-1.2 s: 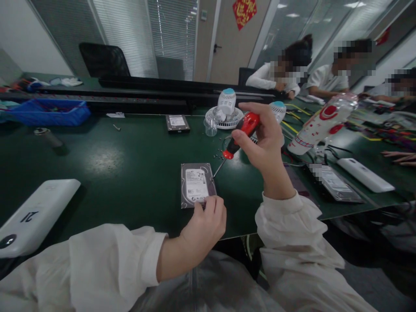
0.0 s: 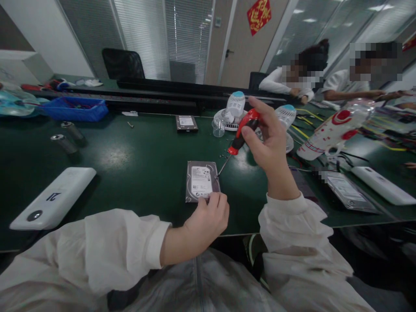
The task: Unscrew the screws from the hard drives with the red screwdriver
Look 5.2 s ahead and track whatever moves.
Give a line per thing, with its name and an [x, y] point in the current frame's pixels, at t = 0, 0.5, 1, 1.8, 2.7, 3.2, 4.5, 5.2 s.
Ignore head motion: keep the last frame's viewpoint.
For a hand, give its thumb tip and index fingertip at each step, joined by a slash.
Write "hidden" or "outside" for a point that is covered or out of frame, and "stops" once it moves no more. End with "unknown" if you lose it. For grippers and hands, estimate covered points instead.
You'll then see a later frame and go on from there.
right hand: [244, 131]/[246, 102] [242, 133]/[244, 105] [239, 134]/[247, 105] [242, 131]/[251, 109] [241, 131]/[246, 105] [245, 132]/[245, 98] [243, 134]/[249, 110] [240, 133]/[249, 109]

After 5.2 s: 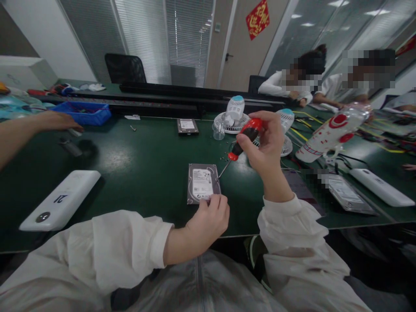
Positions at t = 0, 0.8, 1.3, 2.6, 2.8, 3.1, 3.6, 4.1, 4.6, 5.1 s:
red and black screwdriver: [240, 146] [241, 146] [238, 144] [246, 140] [265, 129] [265, 165] [248, 180] [255, 182] stops
left hand: [220, 208]/[219, 202] [220, 208]/[219, 201] [220, 208]/[219, 201] [220, 208]/[219, 201] [220, 208]/[219, 202] [220, 214]/[221, 202] [219, 220]/[221, 205] stops
right hand: [239, 138]/[247, 116] [246, 135]/[245, 118] [248, 133]/[245, 109] [249, 130]/[257, 106] [263, 128]/[280, 117] [265, 169]/[277, 173] [248, 187]/[251, 187] [243, 165]/[241, 162] [224, 158]/[222, 158] [228, 153]/[226, 154]

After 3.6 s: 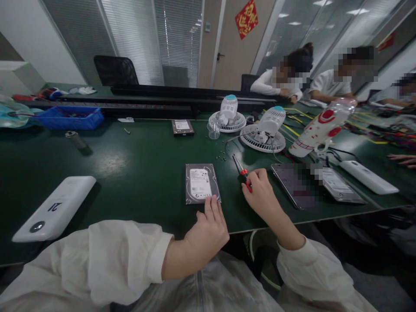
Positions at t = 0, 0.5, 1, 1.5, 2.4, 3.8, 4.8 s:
hard drive with white label: [202, 183] [202, 183] [202, 183] [202, 183] [201, 175] stops
small metal screw: hidden hidden [218, 156] [222, 152] [220, 189] stops
left hand: [218, 218]/[220, 203] [219, 218]/[219, 203] [219, 217]/[219, 203] [219, 215]/[221, 201] [204, 195]/[206, 186] [203, 191]/[203, 192] [203, 192]/[203, 191]
right hand: [244, 184]/[248, 184] [238, 163]/[237, 160] [220, 157]/[218, 157] [223, 152]/[222, 153] [218, 190]/[219, 190] [215, 189]/[217, 192] [211, 188]/[218, 190]

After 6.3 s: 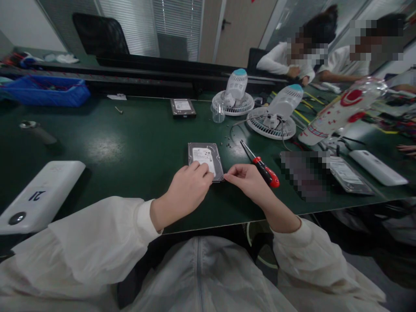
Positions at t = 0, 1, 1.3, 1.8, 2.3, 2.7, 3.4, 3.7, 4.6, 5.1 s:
red and black screwdriver: [262, 166] [262, 167] [281, 155] [332, 98] [269, 126] [257, 131] [256, 132] [256, 132] [252, 130] [252, 129]
right hand: [220, 176]/[226, 180] [253, 173]/[262, 162] [278, 154]/[288, 153] [368, 69]/[388, 72] [282, 112]/[299, 75] [262, 120]/[283, 78] [257, 126]/[278, 91] [256, 129]/[280, 91] [262, 128]/[271, 89] [267, 120]/[260, 91]

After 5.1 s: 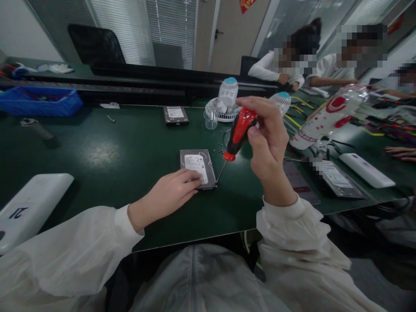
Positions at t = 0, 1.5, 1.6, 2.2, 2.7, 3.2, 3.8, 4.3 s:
red and black screwdriver: [235, 141] [242, 145] [239, 145] [244, 146] [241, 144] stops
right hand: [248, 132]/[240, 105] [236, 150]/[244, 107] [243, 148]/[245, 103] [240, 141]/[249, 107] [240, 145]/[256, 105] [255, 139]/[258, 107] [248, 138]/[254, 101] [244, 141]/[257, 103]

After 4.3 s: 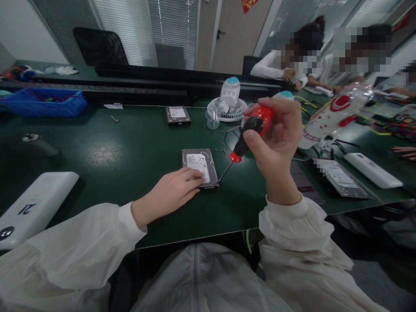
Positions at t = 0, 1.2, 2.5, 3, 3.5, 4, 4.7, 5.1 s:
right hand: [246, 139]/[260, 101] [248, 139]/[264, 107] [265, 132]/[267, 111] [268, 133]/[262, 108] [266, 134]/[264, 104] [260, 133]/[262, 101] [263, 138]/[261, 102] [259, 138]/[262, 105]

